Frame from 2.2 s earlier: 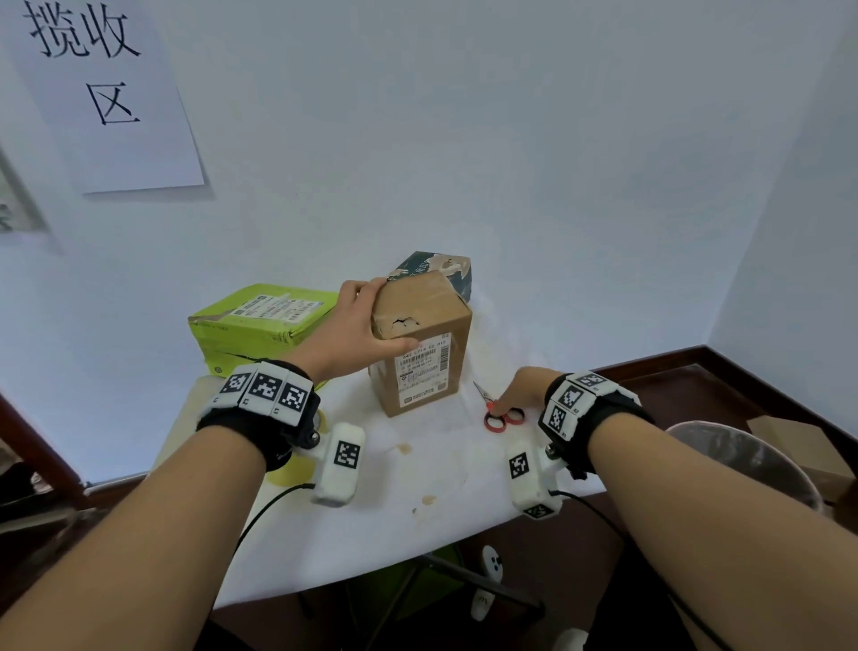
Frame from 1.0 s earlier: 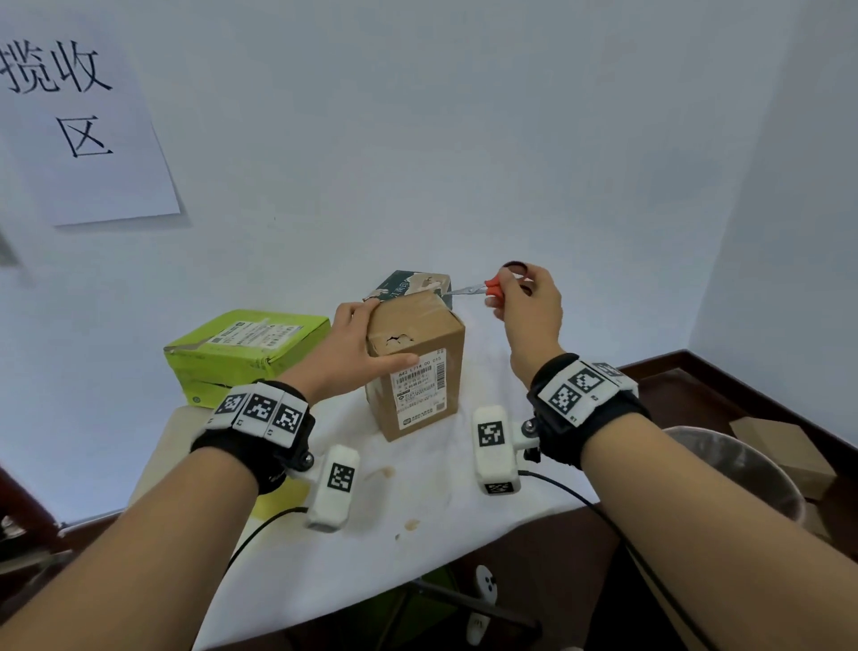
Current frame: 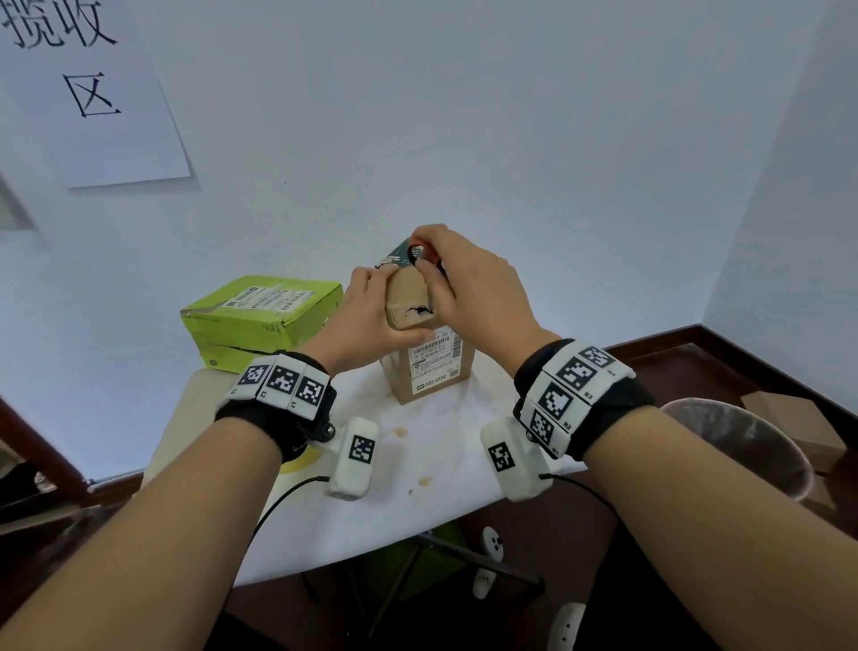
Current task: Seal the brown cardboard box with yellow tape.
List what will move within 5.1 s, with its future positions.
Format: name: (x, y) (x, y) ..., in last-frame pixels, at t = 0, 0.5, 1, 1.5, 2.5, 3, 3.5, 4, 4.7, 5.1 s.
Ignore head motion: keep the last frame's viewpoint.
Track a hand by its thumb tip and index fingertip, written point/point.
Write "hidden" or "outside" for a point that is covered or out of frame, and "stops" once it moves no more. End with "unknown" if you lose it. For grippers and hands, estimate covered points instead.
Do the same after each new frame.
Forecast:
red-handled scissors: (425, 254) (439, 262) (465, 288) (464, 289) (474, 292) (463, 281) (454, 271) (457, 270) (468, 264) (519, 336)
left hand: (431, 334)/(397, 266) (432, 335)/(398, 266) (432, 335)/(396, 267) (433, 335)/(397, 267) (432, 333)/(397, 266) (424, 320)/(417, 284) (419, 312)/(411, 289) (421, 313)/(409, 294) (426, 298)/(414, 297) (423, 296)/(415, 296)
right hand: (423, 258)/(415, 243) (432, 253)/(427, 242) (469, 264)/(465, 263) (468, 267)/(460, 271) (476, 262)/(468, 270) (470, 256)/(461, 268) (467, 254)/(459, 263) (470, 254)/(462, 263) (474, 249)/(467, 258) (527, 336)/(537, 318)

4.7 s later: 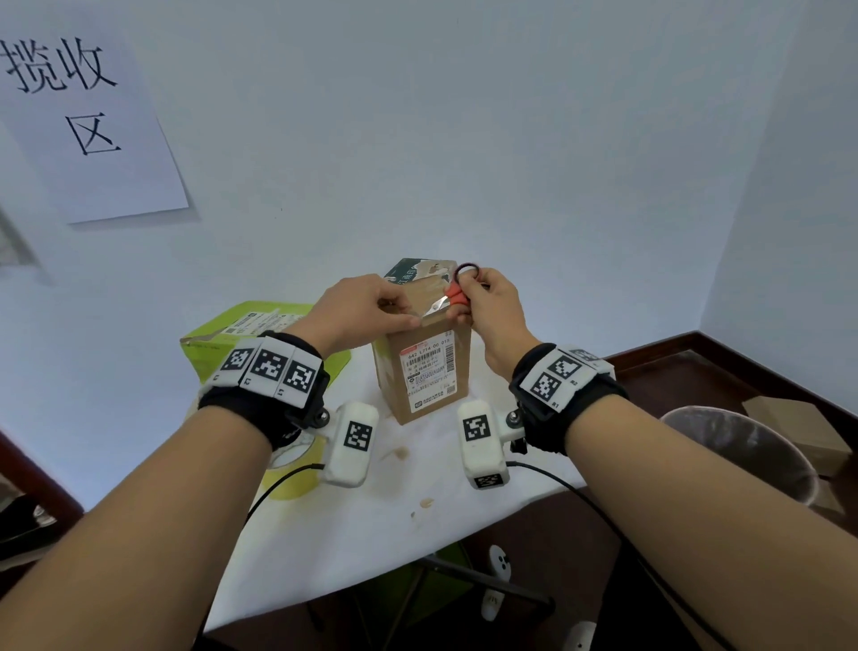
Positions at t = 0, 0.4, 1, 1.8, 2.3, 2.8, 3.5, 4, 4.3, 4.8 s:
red-handled scissors: (454, 294) (513, 356) (525, 397) stops
yellow tape roll: (291, 471) (291, 471) (291, 471) (291, 471) (291, 471) (291, 471) (291, 471) (284, 471) (280, 394) (378, 253)
left hand: (420, 318)/(409, 318) (418, 317)/(410, 317) (411, 312)/(412, 315) (395, 306)/(399, 305) (389, 309)/(400, 303) (389, 309)/(400, 303) (374, 299)/(389, 295) (339, 456)/(319, 415) (316, 382)/(319, 337) (391, 279)/(394, 199)
right hand: (466, 269)/(459, 278) (522, 350)/(532, 332) (487, 290)/(471, 273) (403, 311)/(414, 317) (418, 290)/(417, 295) (406, 294)/(414, 298) (416, 282)/(412, 295) (415, 275)/(397, 281) (445, 267)/(426, 265) (415, 193)/(400, 215)

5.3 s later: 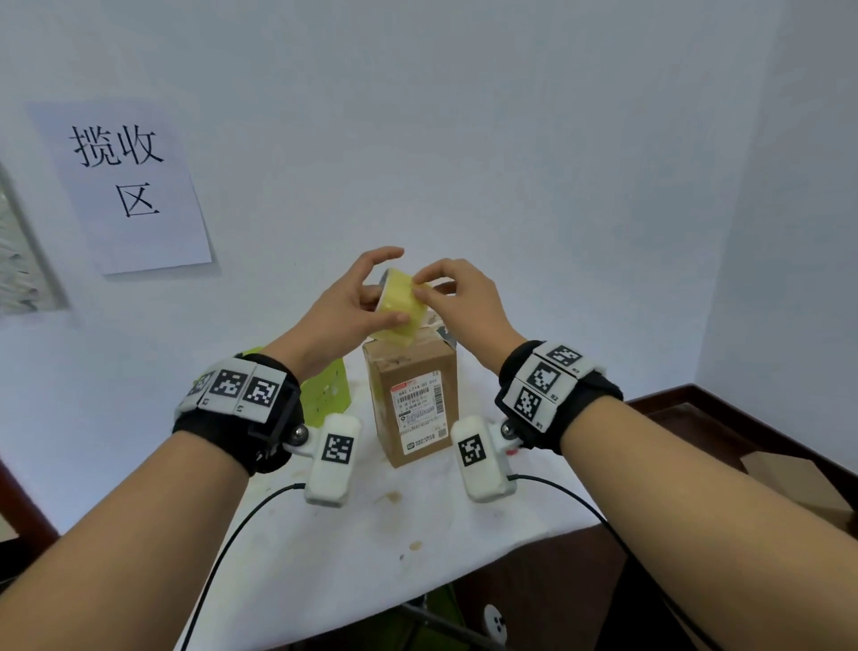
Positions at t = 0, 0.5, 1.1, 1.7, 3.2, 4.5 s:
yellow tape roll: (398, 306) (446, 328) (457, 359) (459, 421) (435, 404) (439, 406)
left hand: (409, 316)/(405, 252) (426, 287)/(426, 274) (428, 311)/(426, 317) (417, 350)/(413, 355) (391, 352)/(386, 356) (417, 342)/(415, 348)
right hand: (417, 286)/(414, 283) (444, 278)/(439, 280) (432, 301)/(451, 306) (420, 358)/(443, 382) (426, 354)/(418, 364) (427, 342)/(421, 364)

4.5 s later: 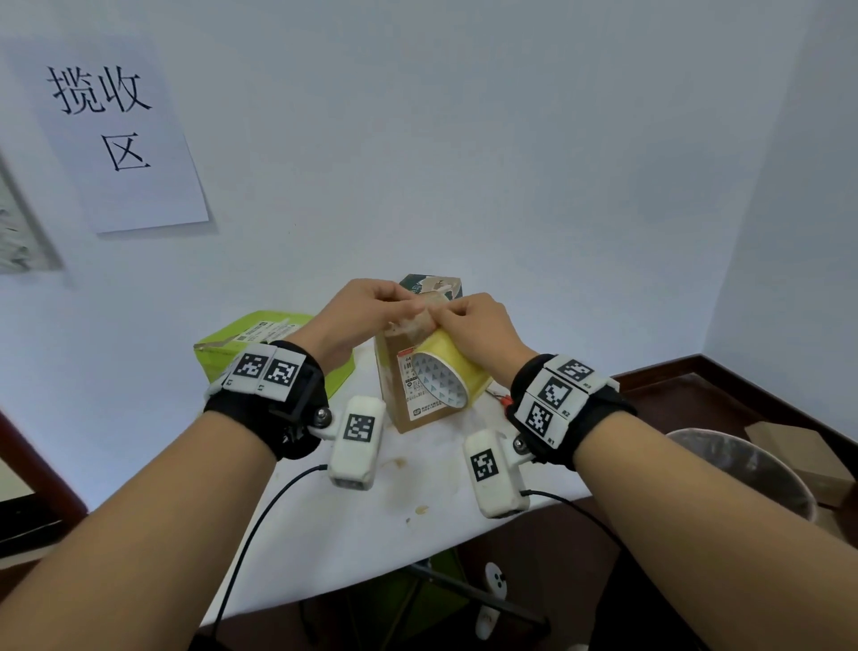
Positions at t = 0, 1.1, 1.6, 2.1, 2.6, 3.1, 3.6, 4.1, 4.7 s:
yellow tape roll: (449, 369) (442, 395) (432, 377) (427, 375) (427, 375) (423, 377) stops
left hand: (424, 304)/(422, 311) (404, 296)/(401, 303) (398, 291)/(394, 298) (394, 295)/(392, 302) (394, 297)/(390, 303) (393, 302)/(390, 307) (394, 307)/(391, 311) (392, 305)/(388, 310) (393, 305)/(387, 300)
right hand: (435, 304)/(428, 327) (426, 348)/(433, 359) (418, 322)/(422, 339) (416, 325)/(421, 338) (417, 324)/(418, 338) (414, 327)/(417, 347) (414, 330)/(420, 353) stops

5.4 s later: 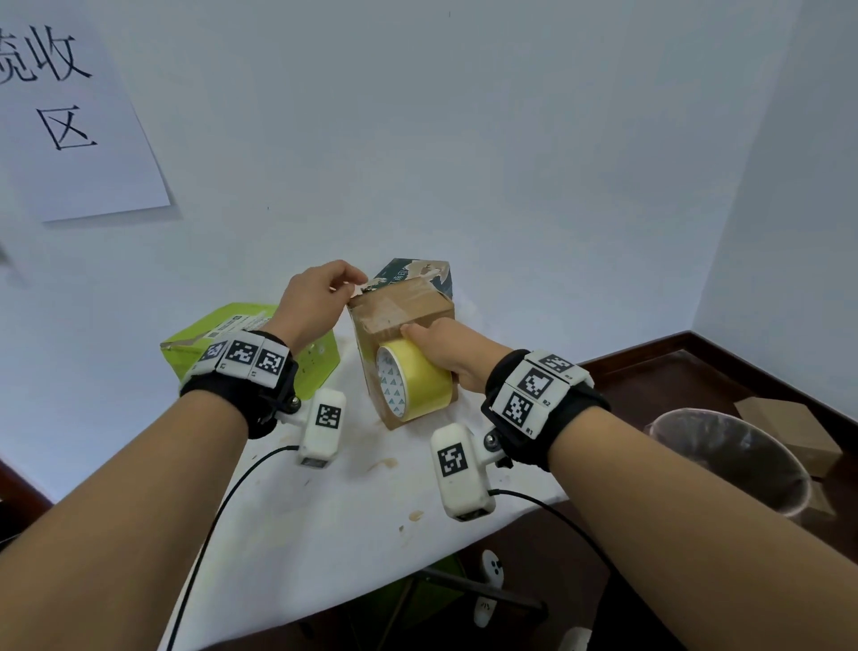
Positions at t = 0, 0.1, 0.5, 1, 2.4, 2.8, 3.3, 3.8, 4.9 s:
red-handled scissors: (502, 398) (502, 398) (502, 398) (502, 398) (502, 398) (502, 398) (498, 392) (497, 397) (390, 273)
yellow tape roll: (413, 378) (411, 378) (406, 374) (409, 379) (413, 401) (403, 394) stops
left hand: (345, 283)/(366, 282) (347, 289)/(372, 291) (346, 310)/(382, 298) (329, 326)/(384, 302) (399, 328)/(395, 317) (400, 327)/(394, 309) (397, 330)/(392, 306) (398, 331)/(391, 306) (393, 323)/(387, 310)
right hand: (405, 322)/(414, 348) (402, 322)/(413, 347) (395, 317)/(410, 343) (398, 328)/(386, 359) (397, 348)/(389, 380) (463, 334)/(464, 360) (500, 403)/(514, 397) (501, 389)/(519, 390) (397, 288)/(388, 274)

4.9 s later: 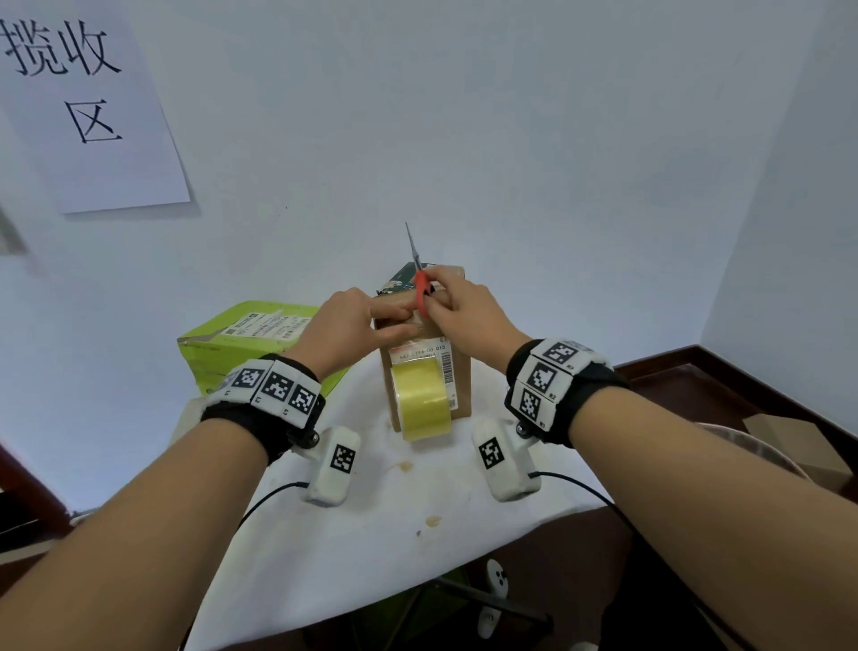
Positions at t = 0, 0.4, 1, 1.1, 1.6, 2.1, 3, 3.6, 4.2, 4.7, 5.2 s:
red-handled scissors: (421, 278) (424, 278) (418, 283) (418, 282) (410, 294) (411, 292) (391, 326) (426, 364) (418, 361) (415, 360) (413, 372)
yellow tape roll: (421, 397) (421, 397) (421, 397) (421, 397) (387, 406) (395, 417) (395, 418) (390, 418) (385, 415) (386, 414) (379, 423)
left hand: (416, 328)/(409, 315) (414, 336)/(410, 318) (354, 319)/(356, 322) (364, 339)/(365, 351) (387, 363)/(391, 367) (392, 372)/(398, 374) (388, 365)/(403, 369) (388, 367)/(402, 371) (390, 364)/(402, 372) (394, 365)/(406, 372) (392, 372)/(402, 381)
right hand: (422, 293)/(413, 278) (422, 288)/(415, 282) (412, 291)/(414, 296) (412, 290)/(416, 294) (410, 303)/(420, 307) (410, 300)/(421, 305) (391, 336)/(394, 339) (415, 378)/(447, 379) (410, 374)/(436, 368) (411, 373)/(432, 367) (404, 380)/(428, 377)

